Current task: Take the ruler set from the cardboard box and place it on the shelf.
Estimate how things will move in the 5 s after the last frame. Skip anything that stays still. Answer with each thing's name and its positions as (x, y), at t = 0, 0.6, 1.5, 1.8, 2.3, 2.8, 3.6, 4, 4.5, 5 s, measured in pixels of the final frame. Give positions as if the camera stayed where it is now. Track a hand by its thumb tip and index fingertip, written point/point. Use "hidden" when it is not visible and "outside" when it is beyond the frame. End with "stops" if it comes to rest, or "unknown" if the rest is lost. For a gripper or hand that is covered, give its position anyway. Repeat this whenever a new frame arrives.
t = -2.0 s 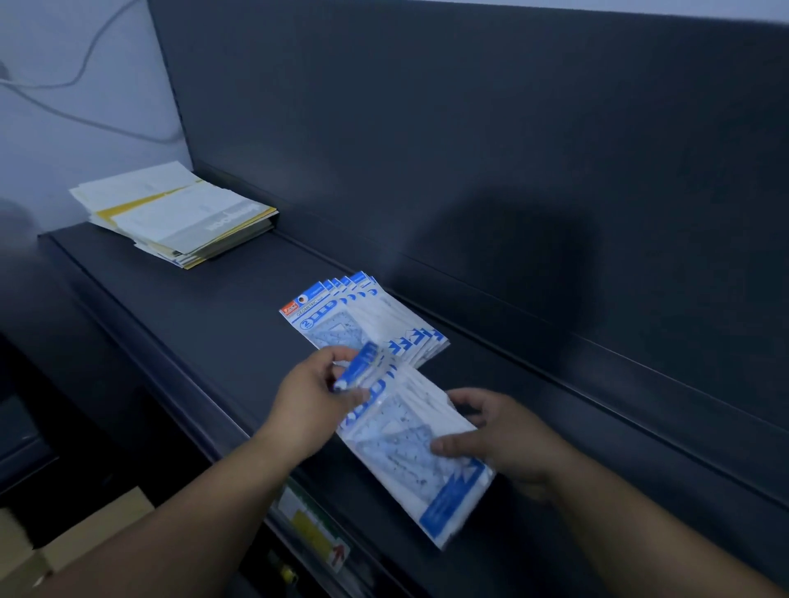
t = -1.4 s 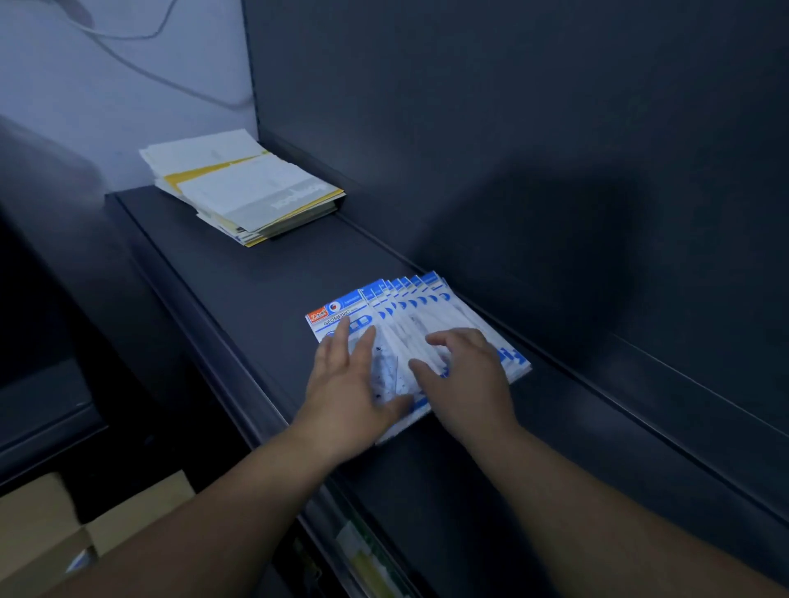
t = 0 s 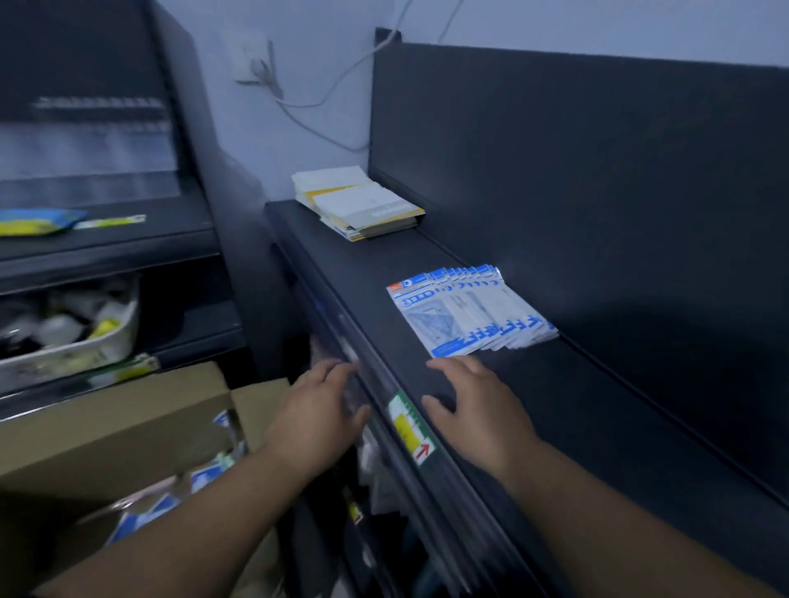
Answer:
blue-and-white triangle ruler pack: (229, 432) (229, 432) (220, 438) (186, 449) (98, 544) (101, 544) (107, 552) (104, 555) (101, 556) (90, 485)
blue-and-white triangle ruler packs: hidden hidden (148, 485) (148, 485) (176, 498) (199, 509) (184, 525) (191, 526) (188, 529) (164, 457)
left hand: (371, 406)/(360, 362) outside/(36, 558) (129, 535)/(123, 493) (132, 512)/(123, 481) (103, 525)/(93, 526) (104, 527)/(95, 523) (110, 536)/(103, 533) (107, 538)/(101, 533) (105, 537)/(100, 533) (86, 476)/(95, 474)
right hand: (425, 394)/(428, 358) (288, 562)/(296, 514) (199, 484)/(204, 448) (179, 466)/(181, 449) (198, 483)/(202, 478) (194, 497)/(202, 484) (153, 560)/(178, 487) (174, 545)/(215, 464) (165, 550)/(196, 518) (151, 454)/(154, 450)

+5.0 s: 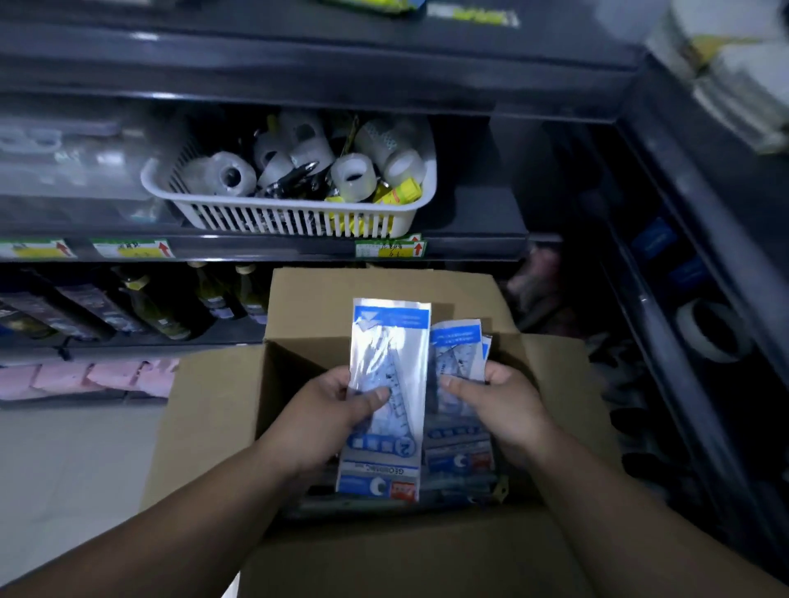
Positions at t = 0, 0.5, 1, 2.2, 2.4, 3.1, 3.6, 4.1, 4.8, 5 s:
blue-and-white triangle ruler pack: (385, 398) (519, 352) outside outside outside outside outside outside stops
blue-and-white triangle ruler packs: (459, 397) (618, 400) outside outside outside outside outside outside hidden hidden
left hand: (388, 391)/(389, 387) (528, 331)/(522, 334) outside outside outside outside outside outside (363, 480)/(348, 412) (355, 459)/(345, 397)
right hand: (438, 381)/(438, 375) (604, 330)/(569, 331) outside outside outside outside outside outside (510, 501)/(504, 440) (465, 466)/(466, 415)

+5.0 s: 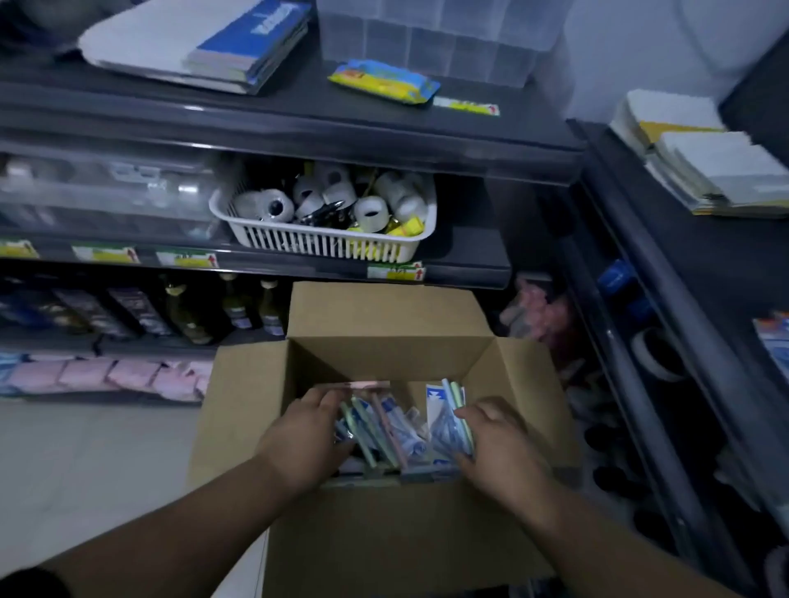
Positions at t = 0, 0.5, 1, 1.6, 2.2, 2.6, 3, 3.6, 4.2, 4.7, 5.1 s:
blue-and-white triangle ruler packs: (404, 432) (404, 432) (399, 434) (398, 441) (397, 433) (391, 407) (386, 385) (574, 377) outside outside outside
blue-and-white triangle ruler pack: (445, 422) (437, 408) (439, 414) (437, 413) (437, 437) (417, 422) (440, 349) (601, 377) outside outside outside
left hand: (358, 433)/(352, 385) (398, 422)/(401, 393) (385, 445)/(375, 390) (380, 451)/(371, 403) (381, 428)/(379, 391) (389, 394)/(379, 389) (384, 369)/(379, 372) (563, 378)/(560, 363) outside outside outside
right hand: (447, 448)/(450, 408) (426, 431)/(425, 399) (430, 428)/(431, 401) (418, 435)/(425, 407) (427, 413)/(420, 403) (424, 408)/(421, 406) (451, 362)/(454, 362) (597, 389)/(578, 375) outside outside outside

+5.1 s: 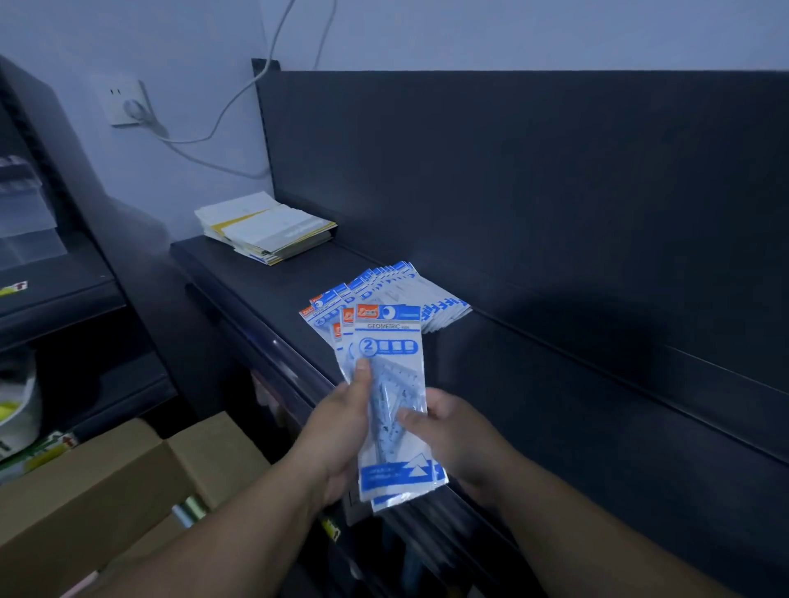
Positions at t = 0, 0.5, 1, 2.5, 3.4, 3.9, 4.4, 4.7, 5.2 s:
blue-and-white triangle ruler packs: (390, 404) (392, 426) (350, 373) (302, 326) (307, 318) (305, 326) (309, 327) (310, 327) (319, 337)
blue-and-white triangle ruler pack: (394, 412) (387, 420) (354, 373) (350, 312) (355, 321) (363, 320) (361, 318) (351, 310) (349, 309)
left hand: (369, 358)/(393, 374) (365, 376)/(357, 351) (334, 376)/(330, 365) (327, 339)/(322, 328) (328, 334)/(313, 303) (340, 340)/(326, 308) (346, 352)/(332, 318) (341, 339)/(326, 307) (331, 326)/(316, 325)
right hand: (398, 408)/(386, 401) (409, 427)/(400, 411) (382, 383)/(375, 379) (351, 334)/(342, 326) (339, 326)/(349, 335) (355, 328)/(360, 342) (371, 338)/(372, 327) (355, 328)/(359, 316) (341, 349)/(368, 352)

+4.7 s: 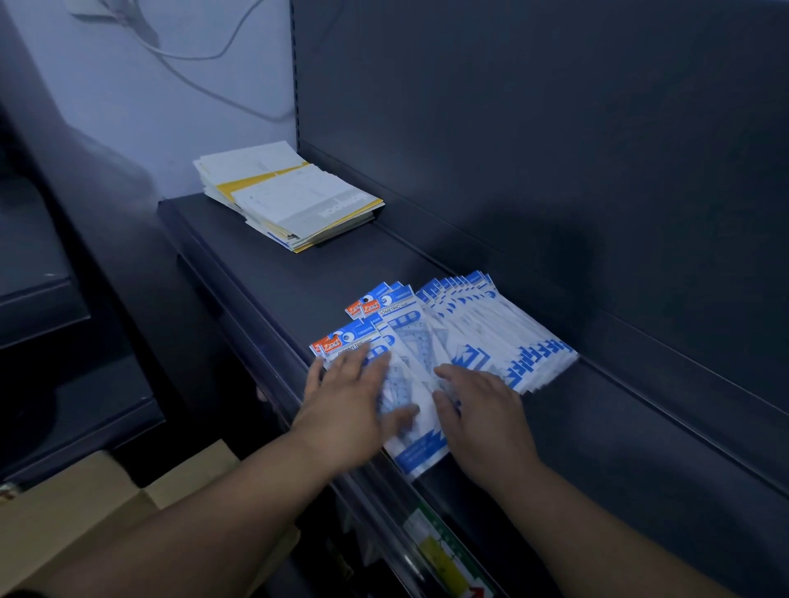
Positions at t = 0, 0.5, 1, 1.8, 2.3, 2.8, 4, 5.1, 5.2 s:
blue-and-white triangle ruler packs: (385, 397) (397, 416) (404, 373) (381, 386) (407, 384) (407, 391) stops
blue-and-white triangle ruler pack: (422, 348) (419, 345) (431, 351) (412, 357) (432, 364) hidden hidden hidden hidden
left hand: (416, 402)/(388, 341) (392, 367)/(371, 364) (399, 314)/(370, 282) (446, 431)/(432, 349) (432, 411)/(407, 349) outside outside outside outside
right hand: (437, 387)/(437, 363) (420, 423)/(452, 422) (435, 396)/(460, 357) (453, 386)/(444, 352) (454, 404)/(452, 374) outside outside outside outside

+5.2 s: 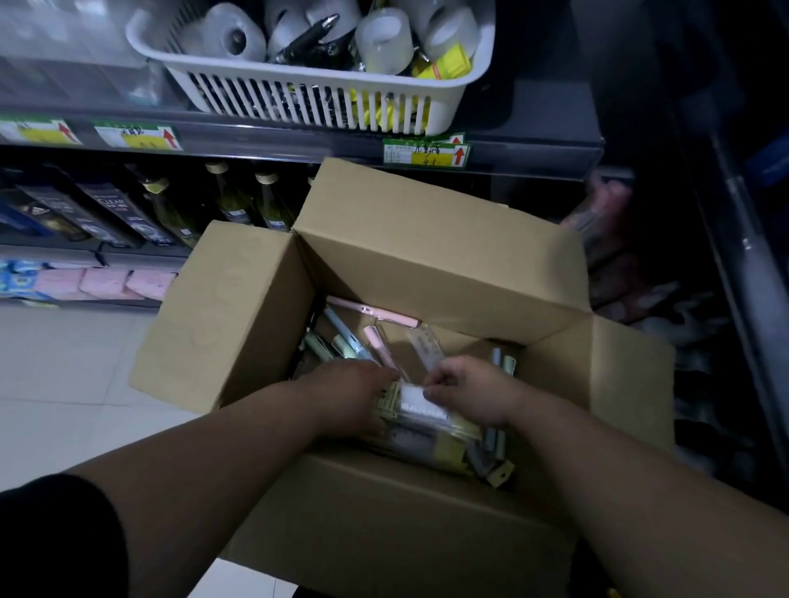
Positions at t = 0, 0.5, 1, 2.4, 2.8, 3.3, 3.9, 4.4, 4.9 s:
bundle of clear straight rulers with yellow labels: (425, 413) (420, 354) (405, 324) hidden hidden hidden outside outside outside
clear straight ruler in a sleeve: (430, 353) (437, 363) (443, 373) hidden hidden hidden outside outside outside
left hand: (390, 417)/(406, 367) (392, 382)/(379, 344) (402, 351)/(394, 315) unknown
right hand: (422, 392)/(422, 395) (437, 399)/(449, 389) (453, 387)/(457, 385) unknown

